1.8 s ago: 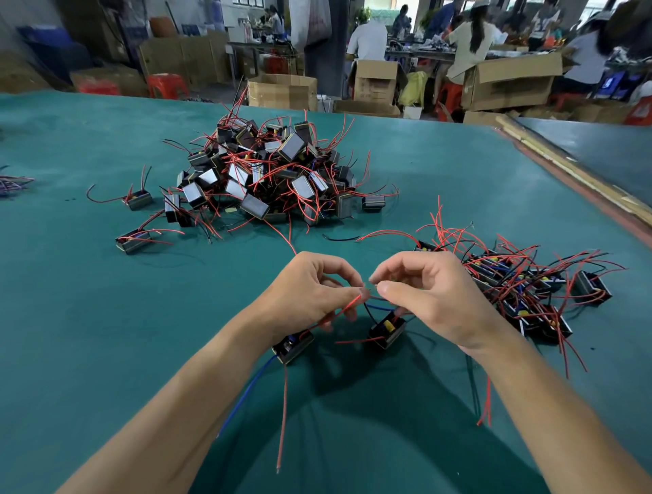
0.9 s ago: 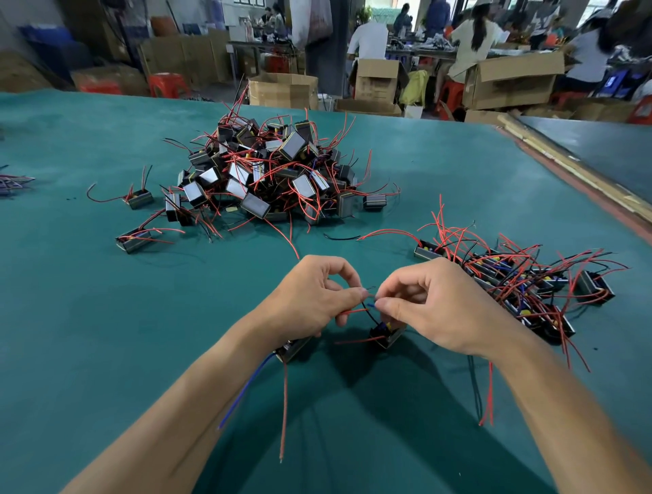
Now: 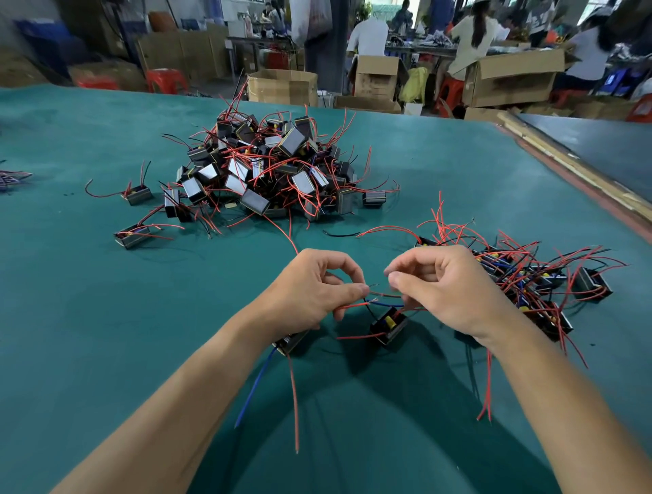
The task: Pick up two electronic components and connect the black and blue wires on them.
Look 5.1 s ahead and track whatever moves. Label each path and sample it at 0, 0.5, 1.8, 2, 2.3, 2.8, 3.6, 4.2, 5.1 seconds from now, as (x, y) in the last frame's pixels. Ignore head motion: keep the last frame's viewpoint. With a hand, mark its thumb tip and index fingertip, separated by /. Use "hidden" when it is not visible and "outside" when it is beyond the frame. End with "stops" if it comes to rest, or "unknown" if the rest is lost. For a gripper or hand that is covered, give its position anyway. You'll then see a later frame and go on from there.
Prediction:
right hand: (389, 276)/(388, 285) (373, 283)/(376, 303) (367, 281)/(375, 292) (370, 279)/(370, 285) (369, 288)/(363, 295) (372, 291)/(374, 305) (371, 290)/(373, 297) (374, 284)/(376, 280) (375, 285)/(377, 285)

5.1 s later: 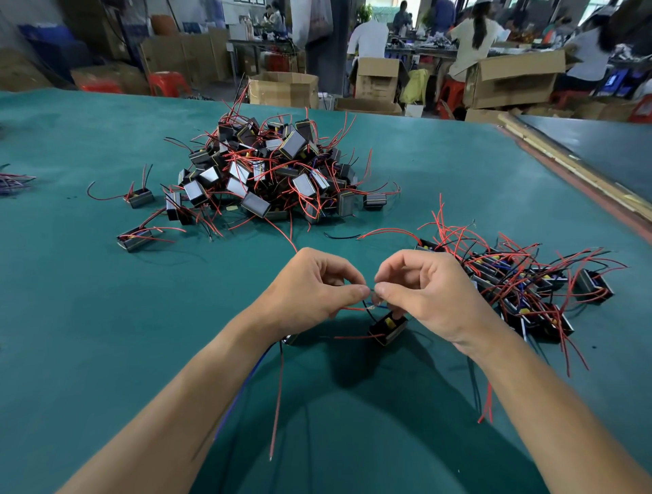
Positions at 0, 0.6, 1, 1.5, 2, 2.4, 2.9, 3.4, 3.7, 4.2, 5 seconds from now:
black electronic component with wires: (289, 338) (291, 337) (290, 338) (296, 325) (295, 322) (304, 321) (302, 324) (303, 327) (302, 329) (294, 341) (297, 342)
black electronic component with wires: (388, 328) (388, 328) (388, 329) (376, 318) (376, 311) (381, 324) (388, 342) (388, 333) stops
left hand: (365, 289)/(362, 298) (364, 288)/(363, 298) (368, 289)/(367, 300) (356, 264)/(345, 272) (340, 262)/(345, 267) (324, 259)/(348, 256) (322, 252)/(327, 223) (329, 257)/(337, 223) (336, 263)/(347, 238) (347, 279)/(375, 246) (348, 282)/(364, 266)
right hand: (375, 288)/(377, 288) (374, 292)/(365, 286) (373, 297)/(371, 306) (367, 305)/(381, 317) (361, 318)/(361, 323) (364, 313)/(394, 323) (385, 318)/(383, 326) (368, 292)/(380, 305) (371, 283)/(382, 295) (384, 275)/(381, 283) (368, 294)/(376, 306)

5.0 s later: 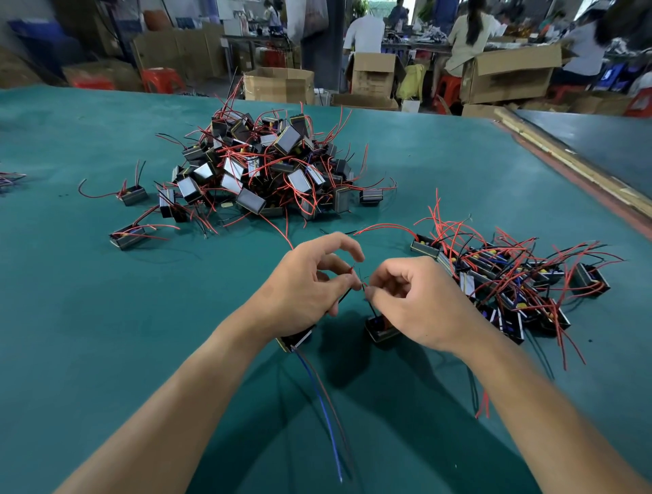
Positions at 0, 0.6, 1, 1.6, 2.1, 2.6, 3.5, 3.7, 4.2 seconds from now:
left hand: (345, 278)/(361, 262) (348, 275)/(363, 252) (348, 280)/(366, 273) (361, 271)/(366, 279) (352, 273)/(366, 279) (364, 273)/(363, 294) (363, 280)/(361, 301) (360, 281)/(359, 299) (366, 286)/(366, 301)
right hand: (365, 290)/(373, 302) (374, 286)/(376, 295) (371, 286)/(375, 289) (360, 283)/(368, 290) (362, 283)/(366, 293) (359, 286)/(364, 275) (372, 282)/(353, 265) (372, 280)/(366, 287) (376, 281)/(384, 303)

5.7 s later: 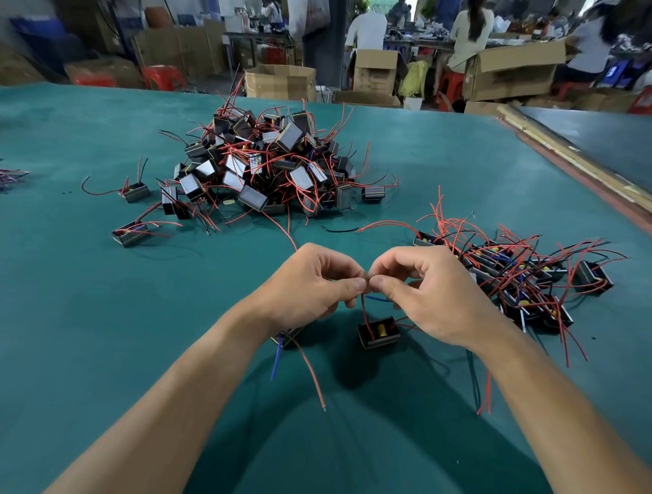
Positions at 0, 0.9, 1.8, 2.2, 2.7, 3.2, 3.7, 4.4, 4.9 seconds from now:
right hand: (370, 279)/(370, 287) (364, 284)/(361, 275) (366, 299)/(367, 285) (366, 290)/(364, 280) (374, 284)/(369, 279) (358, 294)/(372, 289) (371, 285)/(377, 286) (367, 293)/(363, 283) (368, 276)/(376, 293)

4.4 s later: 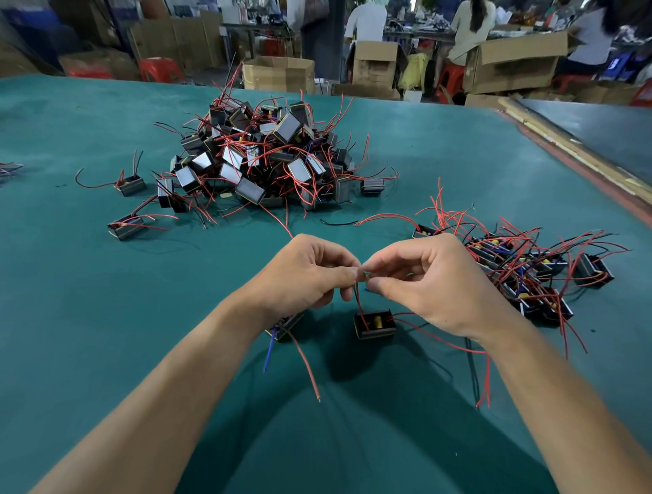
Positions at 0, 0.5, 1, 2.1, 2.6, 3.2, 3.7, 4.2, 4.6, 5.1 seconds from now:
black electronic component with wires: (284, 325) (283, 328) (285, 326) (282, 332) (293, 329) (293, 316) (288, 314) (312, 297) (400, 233) (406, 230)
black electronic component with wires: (375, 325) (376, 327) (374, 325) (377, 325) (377, 322) (354, 296) (379, 279) (413, 259) (523, 214) (520, 233)
left hand: (358, 273)/(362, 285) (365, 279)/(367, 292) (360, 273)/(362, 286) (365, 277)/(366, 290) (366, 276)/(368, 282) (345, 249)/(345, 254) (340, 244)/(333, 251) (340, 249)/(314, 245) (340, 256)/(324, 252) (325, 264)/(321, 273)
right hand: (366, 285)/(362, 275) (366, 268)/(375, 285) (369, 273)/(363, 276) (369, 280)/(379, 298) (389, 256)/(391, 275) (355, 312)/(346, 282) (382, 286)/(377, 270) (417, 266)/(416, 254) (525, 218)/(541, 196) (367, 292)/(355, 257)

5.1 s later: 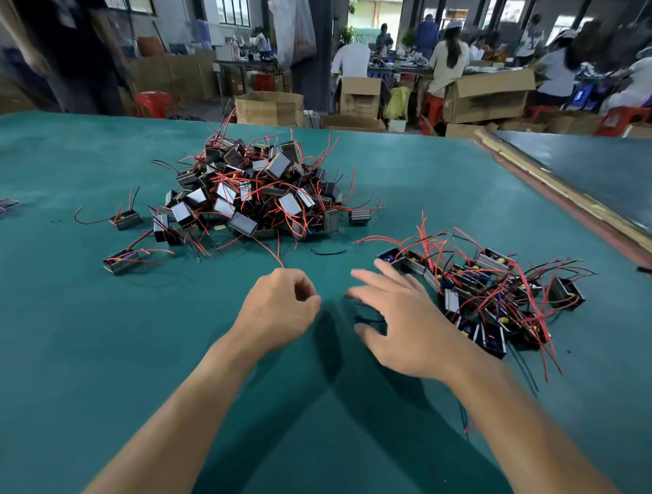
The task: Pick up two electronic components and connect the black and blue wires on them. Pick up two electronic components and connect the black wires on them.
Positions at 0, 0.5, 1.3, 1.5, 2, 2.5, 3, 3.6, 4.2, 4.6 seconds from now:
grey-sided electronic component with wires: hidden hidden hidden hidden (315, 325) (322, 369) (330, 341) (379, 350) (392, 365) (384, 369)
grey-sided electronic component with wires: hidden hidden hidden hidden hidden (347, 306) (346, 301) (347, 301) (353, 309) (358, 316)
black electronic component with wires: hidden hidden hidden hidden (286, 273) (285, 273) (260, 259) (266, 263) hidden hidden
left hand: (314, 295)/(310, 304) (300, 263)/(297, 255) (307, 216)/(308, 227) (300, 222)/(310, 241) (321, 292)/(307, 321) (359, 360)/(353, 318) (317, 268)/(291, 244) (355, 323)/(341, 260) (339, 283)/(341, 288) (335, 293)/(335, 272)
right hand: (355, 322)/(343, 288) (361, 303)/(358, 299) (363, 308)/(352, 310) (363, 304)/(352, 309) (354, 320)/(343, 301) (354, 327)/(345, 315) (375, 308)/(367, 311) (396, 299)/(380, 298) (370, 313)/(365, 297) (375, 319)/(356, 304)

